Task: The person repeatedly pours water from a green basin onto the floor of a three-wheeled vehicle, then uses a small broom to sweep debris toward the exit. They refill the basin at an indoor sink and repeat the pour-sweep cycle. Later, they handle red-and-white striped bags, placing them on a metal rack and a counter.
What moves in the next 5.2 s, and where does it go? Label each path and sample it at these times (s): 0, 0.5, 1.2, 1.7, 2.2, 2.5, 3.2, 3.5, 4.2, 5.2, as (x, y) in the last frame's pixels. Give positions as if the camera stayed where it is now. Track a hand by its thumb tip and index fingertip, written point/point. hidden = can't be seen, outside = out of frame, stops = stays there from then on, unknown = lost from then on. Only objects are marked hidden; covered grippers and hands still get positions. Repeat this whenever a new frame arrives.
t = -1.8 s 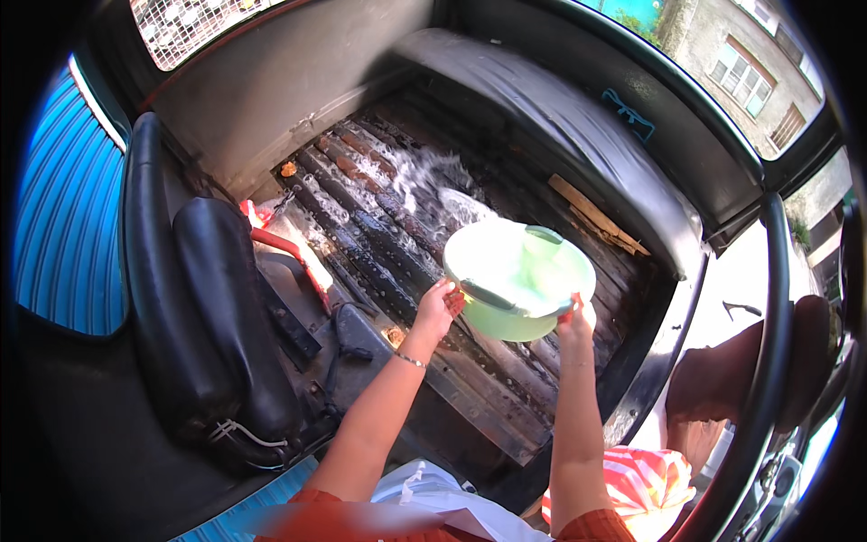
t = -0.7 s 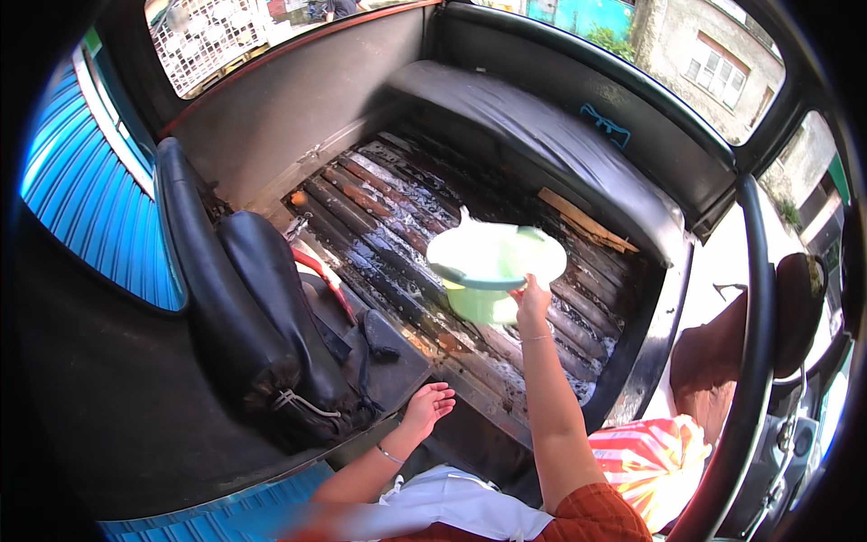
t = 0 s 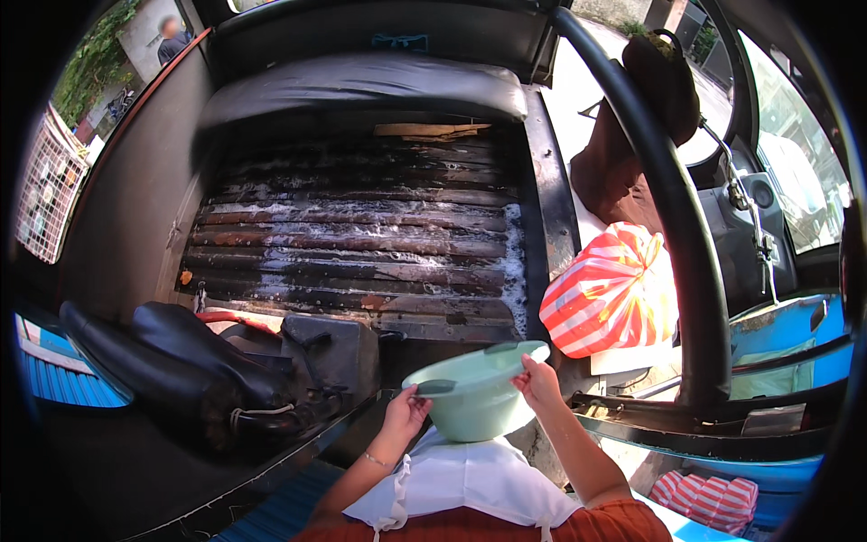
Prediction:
green plastic basin: (475, 389) (457, 322) (483, 454) (606, 505) (709, 461) (733, 458) hidden hidden hidden hidden
left hand: (408, 382)/(415, 382) (395, 296)/(401, 299) (443, 427)/(445, 431) (533, 480)/(534, 480) (679, 437)/(679, 431) (729, 420)/(729, 422) (762, 465)/(759, 470) (763, 476)/(761, 479) (741, 541)/outside unknown
right hand: (525, 355)/(519, 357) (509, 272)/(507, 277) (524, 475)/(521, 473) (593, 539)/(590, 541) (699, 497)/(696, 498) (718, 494)/(717, 494) unknown

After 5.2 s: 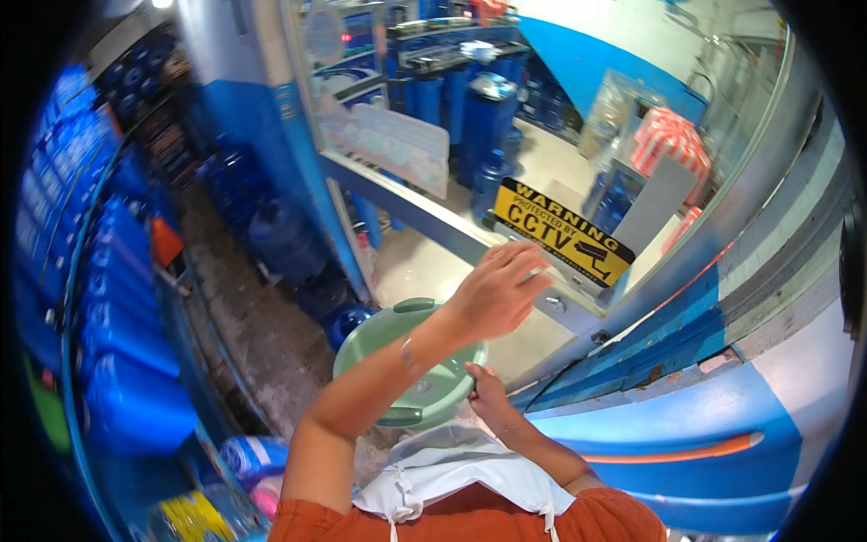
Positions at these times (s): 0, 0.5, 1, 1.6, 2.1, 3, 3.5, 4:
green plastic basin: (409, 363) (428, 300) (530, 206) (592, 112) (633, 86) (659, 147) (654, 158) (652, 162)
metal-framed glass door: (454, 230) (483, 199) (476, 139) (389, 285) stops
left hand: (526, 295)/(544, 286) (608, 203)/(606, 202) (557, 106)/(556, 106) (551, 81)/(553, 80) (576, 84)/(575, 84) (641, 110)/(644, 113) (644, 144)/(643, 148) (643, 147)/(644, 153)
right hand: (467, 364)/(468, 361) (478, 311)/(476, 312) (559, 220)/(559, 221) (610, 128)/(612, 129) (645, 103)/(646, 105) (657, 149)/(659, 155) (641, 159)/(640, 167) (635, 161)/(633, 169)

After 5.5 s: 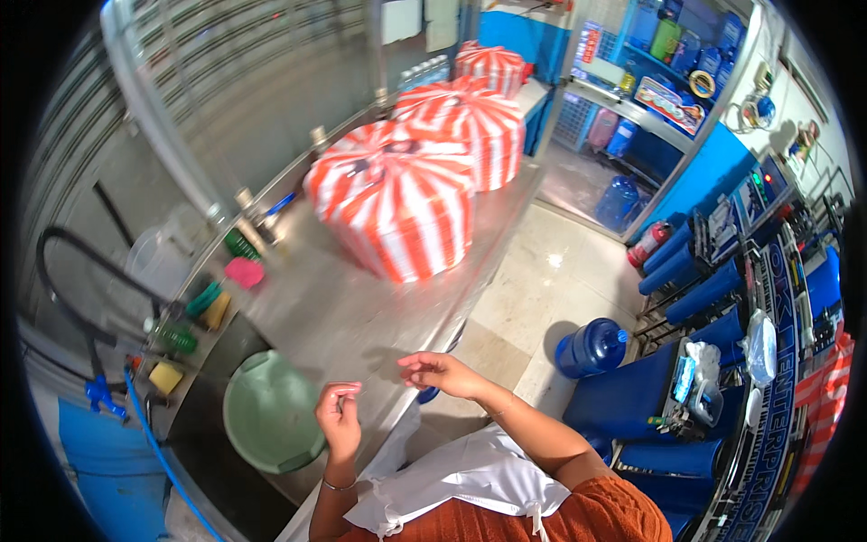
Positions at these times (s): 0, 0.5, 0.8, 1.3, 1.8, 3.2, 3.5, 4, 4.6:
metal-framed glass door: (630, 115) (630, 115) (630, 115) (630, 115) (620, 113) (704, 253) (704, 253) hidden hidden
left hand: (346, 396)/(353, 394) (569, 290)/(574, 288) (572, 219)/(575, 218) (564, 157)/(563, 155) (560, 136)/(558, 133) (613, 128)/(621, 129) (595, 121)/(599, 122) (591, 92)/(592, 93) (551, 73)/(550, 73)
right hand: (416, 378)/(399, 363) (577, 267)/(568, 262) (573, 212)/(564, 208) (584, 123)/(582, 118) (584, 90)/(586, 87) (609, 155)/(608, 154) (617, 128)/(615, 127) (594, 96)/(591, 95) (557, 71)/(554, 72)

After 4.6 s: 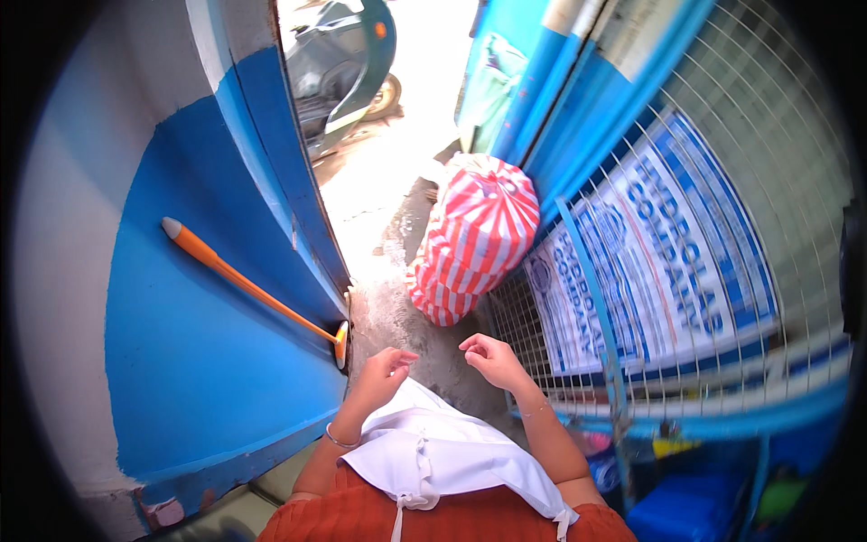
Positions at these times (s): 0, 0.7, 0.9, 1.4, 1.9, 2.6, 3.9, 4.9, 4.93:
small stick broom: hidden (451, 201) (451, 201) (451, 201) (451, 201) (452, 224) (285, 172) (139, 197) (138, 194)
left hand: (405, 369)/(414, 358) (370, 206)/(376, 201) (364, 179)/(369, 173) (344, 116)/(346, 116) (395, 127)/(400, 128) (385, 151)/(386, 155) (281, 169)/(281, 174) (126, 216)/(126, 218) (123, 218)/(123, 220)
right hand: (467, 356)/(463, 349) (384, 188)/(382, 188) (370, 167)/(367, 169) (365, 128)/(361, 130) (451, 182)/(453, 187) (481, 237)/(482, 246) (299, 146)/(299, 154) (139, 182)/(139, 185) (136, 180)/(137, 182)

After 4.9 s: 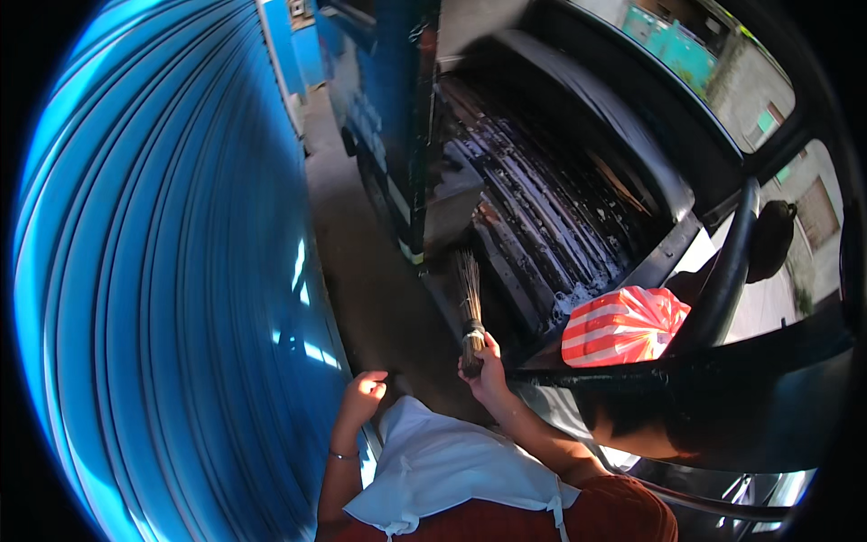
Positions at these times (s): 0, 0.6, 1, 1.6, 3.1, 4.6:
small stick broom: (470, 312) (536, 217) (536, 231) (539, 184) (416, 87) (502, 150)
crumpled red-and-white plastic bag: hidden hidden (369, 102) (369, 102) (401, 86) (476, 135)
left hand: (382, 385)/(383, 375) (510, 231)/(517, 228) (525, 208)/(525, 210) (503, 143)/(504, 147) (477, 116)/(475, 118) (480, 170)/(480, 175)
right hand: (476, 355)/(480, 333) (524, 238)/(540, 231) (539, 252)/(549, 250) (544, 187)/(558, 189) (444, 69)/(430, 70) (544, 126)/(527, 124)

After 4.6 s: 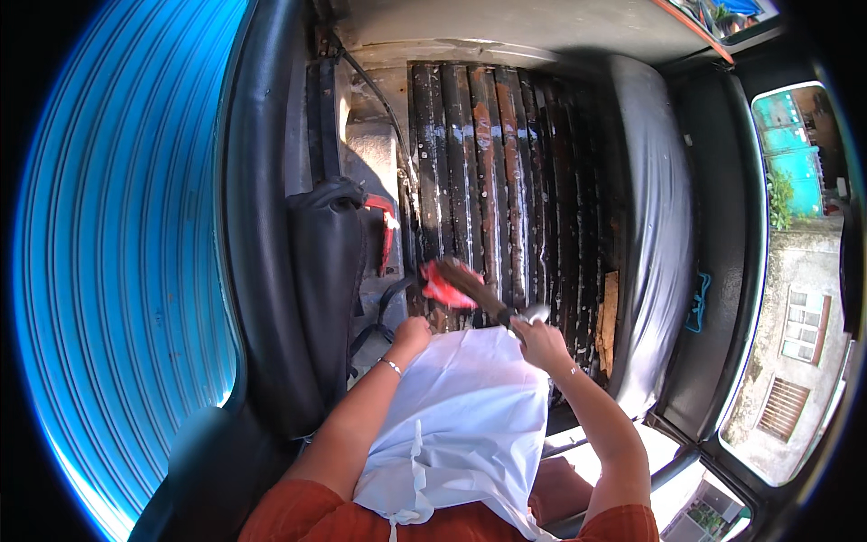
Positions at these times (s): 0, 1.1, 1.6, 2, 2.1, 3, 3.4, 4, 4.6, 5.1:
small stick broom: (481, 294) (454, 363) (491, 363) (482, 428) (483, 414) (440, 471) (424, 455) (411, 451) (409, 433) (347, 450)
crumpled red-and-white plastic bag: (448, 285) (477, 342) (472, 360) (465, 437) (458, 448) (404, 480) (413, 457) (367, 457) stops
left hand: (427, 328)/(426, 328) (409, 350)/(410, 349) (390, 373)/(394, 370) (402, 437)/(413, 436) (387, 448)/(397, 451) (352, 431)/(361, 434) (341, 427)/(348, 432) (326, 423)/(331, 429) (321, 424)/(323, 430) (319, 423)/(322, 429)
right hand: (524, 346)/(514, 320) (470, 415)/(468, 396) (486, 410)/(493, 392) (485, 458)/(486, 444) (490, 444)/(496, 430) (412, 480)/(422, 480) (386, 454)/(396, 456) (380, 442)/(388, 445) (373, 431)/(386, 433) (308, 443)/(322, 451)

